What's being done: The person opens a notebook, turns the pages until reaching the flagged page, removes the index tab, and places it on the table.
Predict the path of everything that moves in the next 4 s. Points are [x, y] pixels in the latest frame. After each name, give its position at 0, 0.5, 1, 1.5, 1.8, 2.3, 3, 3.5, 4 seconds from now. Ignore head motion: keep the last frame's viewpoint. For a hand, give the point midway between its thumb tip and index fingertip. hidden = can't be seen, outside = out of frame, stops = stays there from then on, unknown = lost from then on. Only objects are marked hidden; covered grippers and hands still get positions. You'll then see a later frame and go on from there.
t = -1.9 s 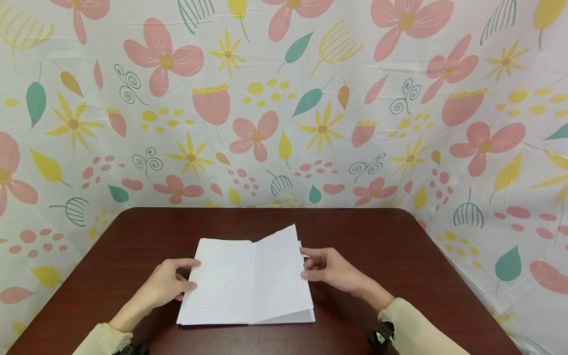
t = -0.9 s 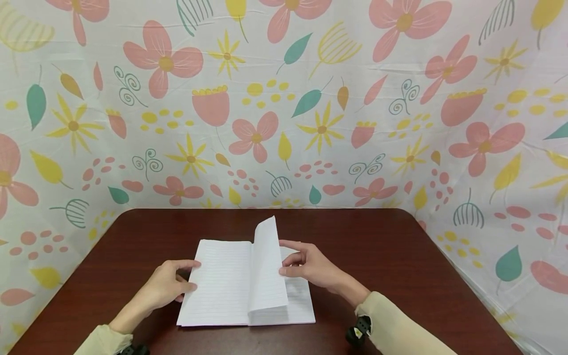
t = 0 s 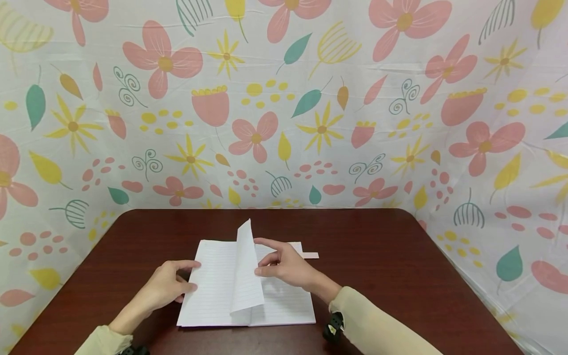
right hand: [263, 256] [252, 261] [239, 266] [229, 267] [223, 271] [220, 277] [245, 272] [277, 268] [302, 276]

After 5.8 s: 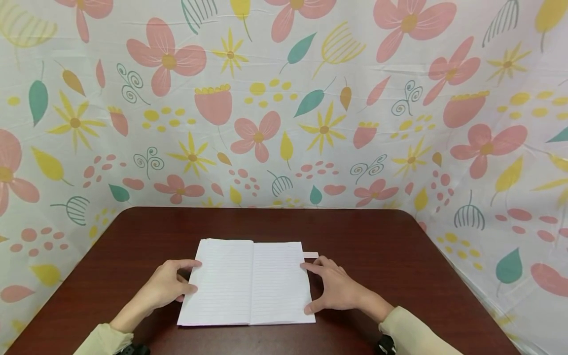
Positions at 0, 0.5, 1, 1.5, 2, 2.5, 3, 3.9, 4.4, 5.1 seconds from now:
right hand: [310, 287] [311, 284] [307, 276] [308, 270] [301, 267] [289, 264] [277, 261] [244, 268] [230, 272] [221, 277]

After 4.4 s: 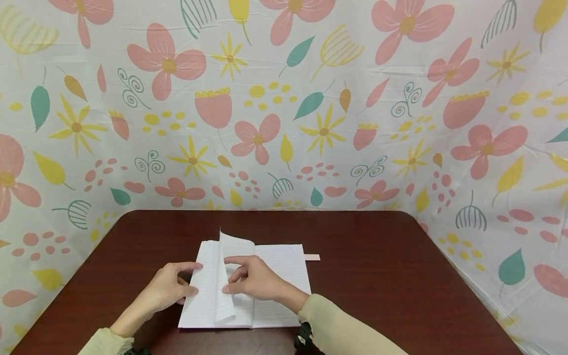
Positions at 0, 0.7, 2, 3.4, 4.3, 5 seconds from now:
right hand: [231, 275] [222, 280] [221, 288] [312, 297] [314, 300] [312, 294]

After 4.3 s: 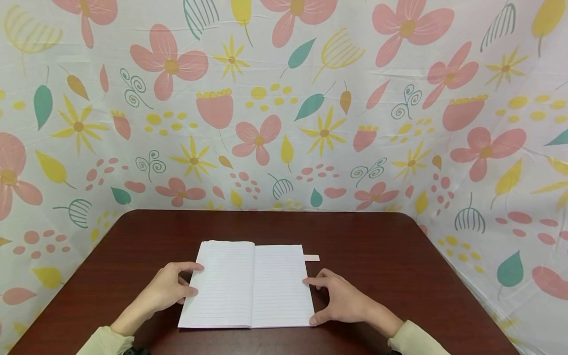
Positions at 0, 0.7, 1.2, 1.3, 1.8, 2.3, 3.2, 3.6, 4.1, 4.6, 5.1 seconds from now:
right hand: [314, 301] [312, 294] [308, 286] [307, 285] [296, 278] [284, 273] [273, 272] [267, 275] [259, 281] stops

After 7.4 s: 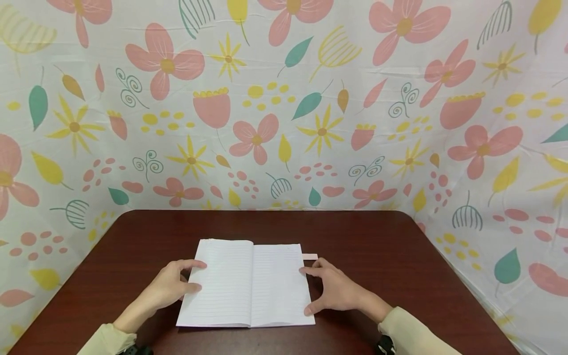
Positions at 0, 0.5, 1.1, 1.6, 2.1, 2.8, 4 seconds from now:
right hand: [310, 289] [311, 284] [306, 274] [301, 260] [290, 270] [279, 270] [259, 280]

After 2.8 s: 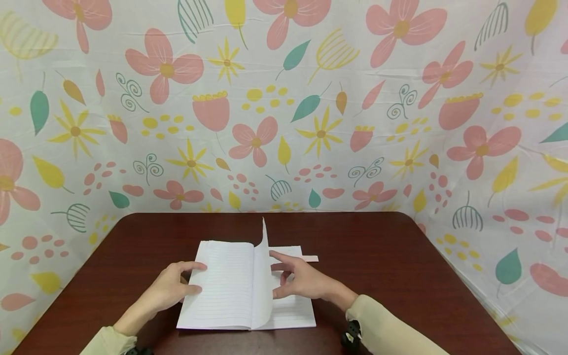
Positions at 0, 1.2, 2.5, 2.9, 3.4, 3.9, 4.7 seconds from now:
right hand: [279, 272] [259, 282] [254, 285] [275, 282] [302, 285] [308, 288] [308, 289]

